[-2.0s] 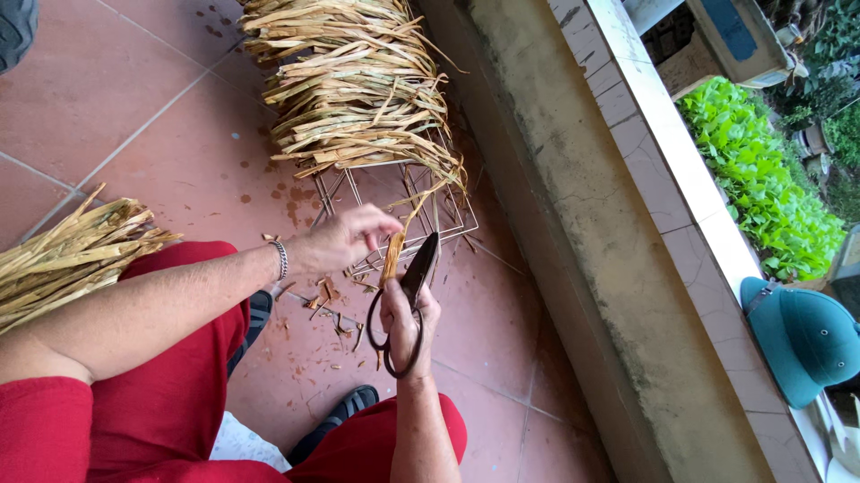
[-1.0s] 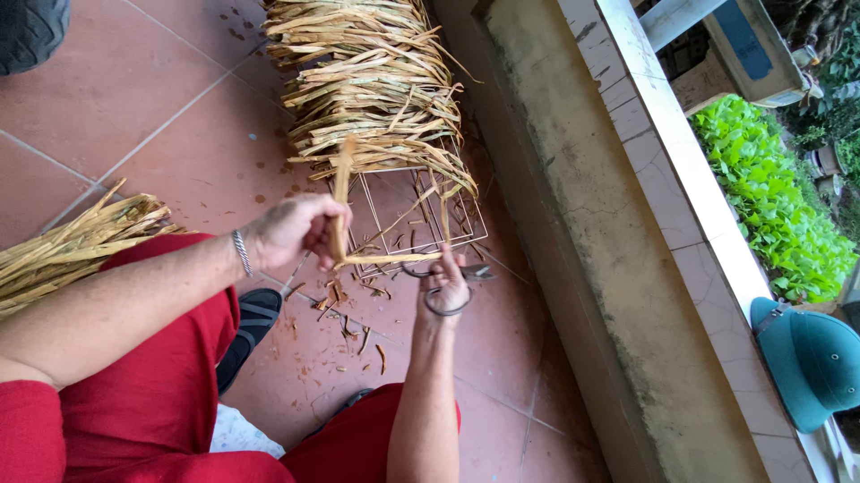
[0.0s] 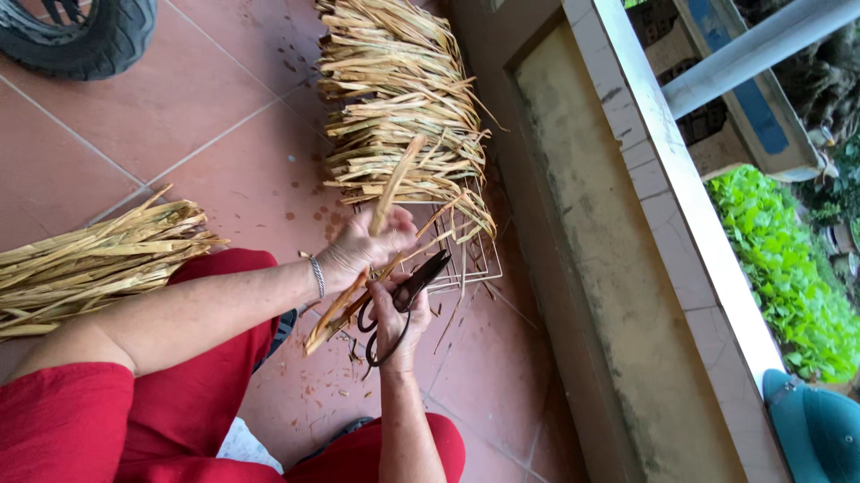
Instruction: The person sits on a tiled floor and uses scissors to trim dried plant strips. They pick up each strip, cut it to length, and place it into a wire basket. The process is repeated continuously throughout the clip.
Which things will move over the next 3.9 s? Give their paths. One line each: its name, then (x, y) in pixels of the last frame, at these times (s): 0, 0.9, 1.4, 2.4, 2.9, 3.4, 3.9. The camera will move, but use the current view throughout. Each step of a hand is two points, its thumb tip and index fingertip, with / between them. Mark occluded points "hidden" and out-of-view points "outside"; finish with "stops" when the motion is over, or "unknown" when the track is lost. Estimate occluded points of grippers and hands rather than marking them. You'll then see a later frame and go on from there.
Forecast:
black metal scissors: (402, 295) (414, 304) (442, 303) (450, 314) (458, 329) (475, 350) (458, 343)
dried plant strip: (363, 275) (373, 237) (370, 153) hidden hidden hidden hidden
dried plant strip: (411, 256) (411, 256) (411, 256) (411, 256) (411, 256) (419, 251) (436, 298)
left hand: (406, 238)/(405, 228) (396, 252)/(398, 254) (366, 167)/(379, 173) (148, 252)/(138, 207) (318, 269)/(323, 268) (391, 289)/(405, 284) (439, 261)/(445, 244)
right hand: (376, 284)/(391, 279) (416, 291)/(401, 294) (457, 291)/(429, 292) (463, 295)/(442, 299) (469, 315)/(448, 315) (488, 339)/(466, 335) (441, 326)/(447, 319)

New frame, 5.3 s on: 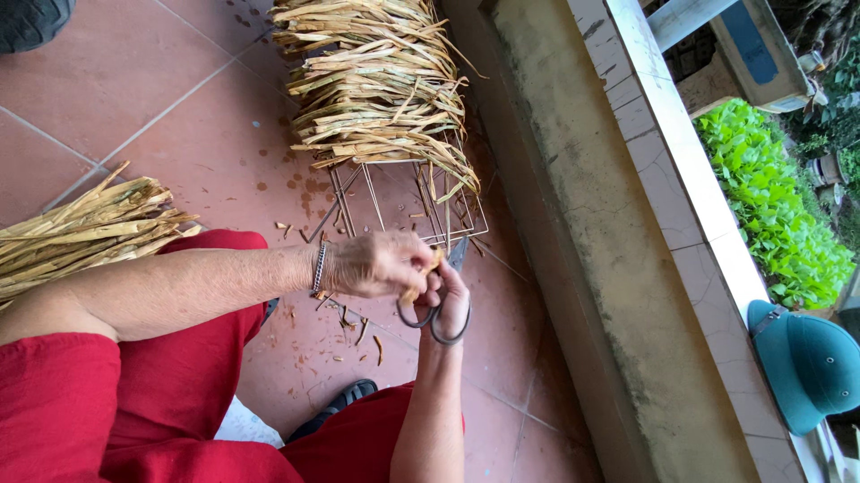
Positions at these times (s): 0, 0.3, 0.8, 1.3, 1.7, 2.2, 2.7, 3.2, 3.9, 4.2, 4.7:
black metal scissors: (443, 279) (429, 267) (416, 273) (411, 272) (410, 270) (399, 268) (401, 268) (405, 269) (443, 274) (452, 277) (389, 301)
dried plant strip: (422, 274) (380, 250) (342, 269) (322, 260) (321, 262) (323, 264) (324, 264) (322, 262) (339, 260) (357, 271) (376, 242)
left hand: (413, 293)/(422, 285) (418, 238)/(426, 225) (409, 233)/(411, 229) (408, 233)/(410, 232) (405, 238)/(404, 241) (404, 227)/(404, 235) (402, 225)/(402, 235) (403, 226)/(401, 234) (409, 240)/(429, 227) (411, 243)/(411, 230) (392, 192)/(391, 190)
right hand: (445, 260)/(434, 264) (422, 258)/(408, 258) (412, 264)/(405, 251) (409, 265)/(397, 270) (411, 263)/(392, 275) (422, 255)/(381, 268) (423, 256)/(380, 259) (411, 267)/(388, 264) (431, 256)/(429, 252) (436, 256)/(435, 263) (367, 314)/(366, 315)

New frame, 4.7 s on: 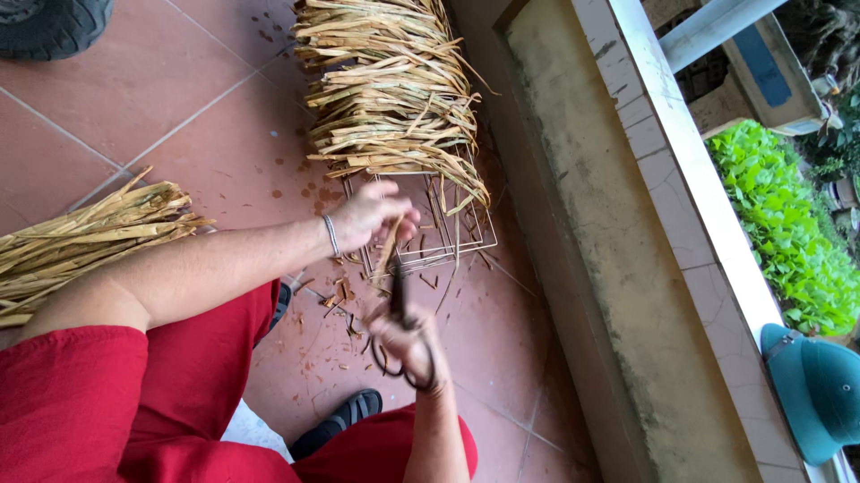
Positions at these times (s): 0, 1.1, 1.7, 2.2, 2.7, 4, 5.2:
black metal scissors: (398, 311) (406, 324) (446, 306) (445, 306) (441, 304) (450, 301) (450, 295)
dried plant strip: (387, 252) (423, 192) (420, 249) (419, 247) (415, 248) (348, 254) outside
left hand: (404, 204)/(403, 202) (403, 198)/(410, 203) (403, 241)/(403, 249) (403, 242)/(403, 251) (401, 244)/(403, 252) (415, 219)/(419, 214) outside
right hand: (376, 324)/(375, 324) (402, 318)/(390, 307) (458, 301)/(434, 291) (467, 305)/(434, 284) (462, 302)/(425, 293) (471, 294)/(436, 288) (470, 277)/(442, 280)

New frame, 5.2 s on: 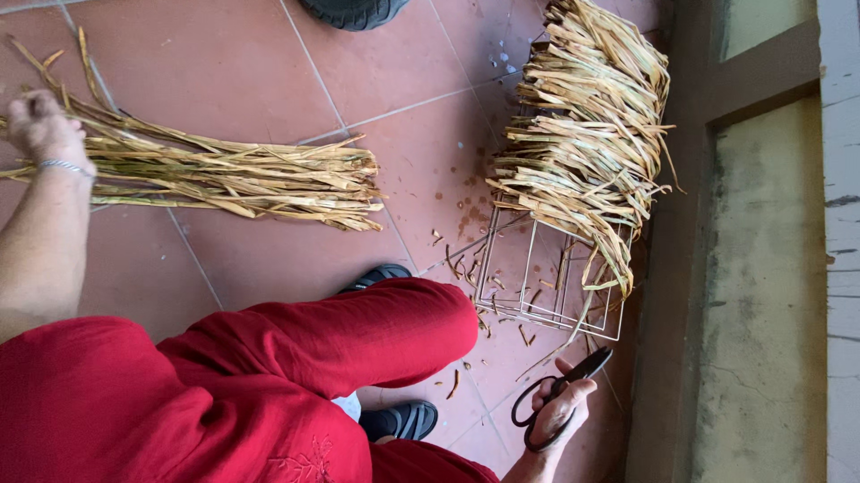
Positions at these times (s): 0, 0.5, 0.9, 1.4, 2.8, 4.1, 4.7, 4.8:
black metal scissors: (562, 385) (555, 405) (535, 403) (529, 406) (541, 454) (524, 451) (503, 465) (500, 464)
white wire basket frame: (554, 262) (554, 262) (554, 262) (545, 280) (534, 365) stops
bunch of cut dried plant strips: (571, 195) (571, 195) (571, 195) (571, 195) (538, 284) (518, 328) (516, 339) (518, 340)
left hand: (52, 77)/(50, 80) (323, 123)/(331, 115) (484, 220)/(491, 205) (505, 341)/(514, 313) (533, 314)/(539, 306) (537, 319)/(503, 300) (582, 316)/(590, 301) (571, 337)/(582, 328)
right hand: (595, 382)/(557, 363) (551, 377)/(551, 379) (527, 382)/(530, 387) (520, 386)/(529, 391) (532, 433)/(542, 438) (512, 432)/(525, 437) (487, 451)/(508, 449) (485, 452)/(506, 449)

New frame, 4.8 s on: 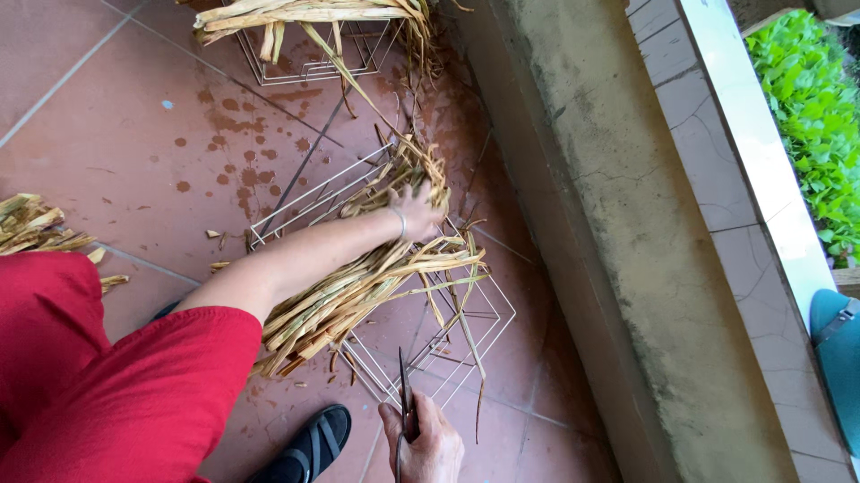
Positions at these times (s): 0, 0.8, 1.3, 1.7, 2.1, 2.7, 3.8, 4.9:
black metal scissors: (406, 409) (407, 421) (411, 412) (423, 403) (434, 342) (392, 287) (390, 298) (289, 418)
dried plant strip: hidden (411, 157) (407, 141) (407, 110) (435, 163) (322, 258) (339, 236) (211, 204)
bunch of cut dried plant strips: (360, 275) (346, 260) stops
left hand: (433, 226)/(441, 209) (385, 146)/(385, 142) (458, 172)/(455, 166) (403, 107)/(395, 107) (418, 153)/(417, 160) (354, 249)/(373, 237) (338, 248)/(348, 243) (177, 80)/(190, 94)
right hand: (383, 411)/(406, 390) (386, 424)/(409, 409) (390, 412)/(412, 396) (399, 400)/(422, 383) (454, 325)/(419, 307) (362, 270)/(377, 255) (388, 283)/(368, 289) (286, 420)/(289, 439)

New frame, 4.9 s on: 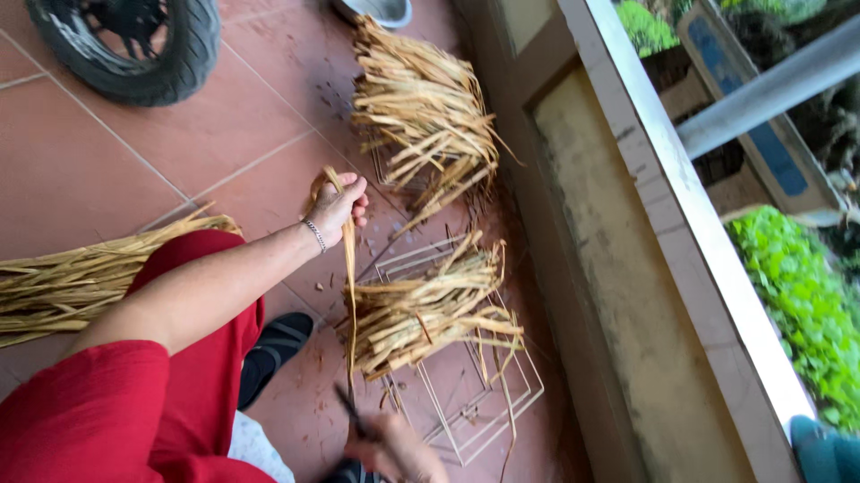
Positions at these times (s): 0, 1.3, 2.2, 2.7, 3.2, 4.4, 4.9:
black metal scissors: (363, 427) (430, 350) (464, 348) (434, 338) (431, 338) (501, 358) (501, 350)
dried plant strip: (349, 255) (392, 290) (422, 333) (416, 294) (415, 297) (397, 251) hidden
left hand: (364, 179)/(363, 188) (418, 289)/(424, 286) (433, 328)/(435, 332) (432, 291)/(432, 292) (432, 297)/(432, 299) (423, 221)/(420, 222) unknown
right hand: (362, 427)/(358, 445) (434, 344)/(422, 325) (446, 336)/(465, 324) (443, 324)/(427, 314) (435, 328)/(419, 324) (544, 359)/(501, 335) (544, 343)/(501, 328)

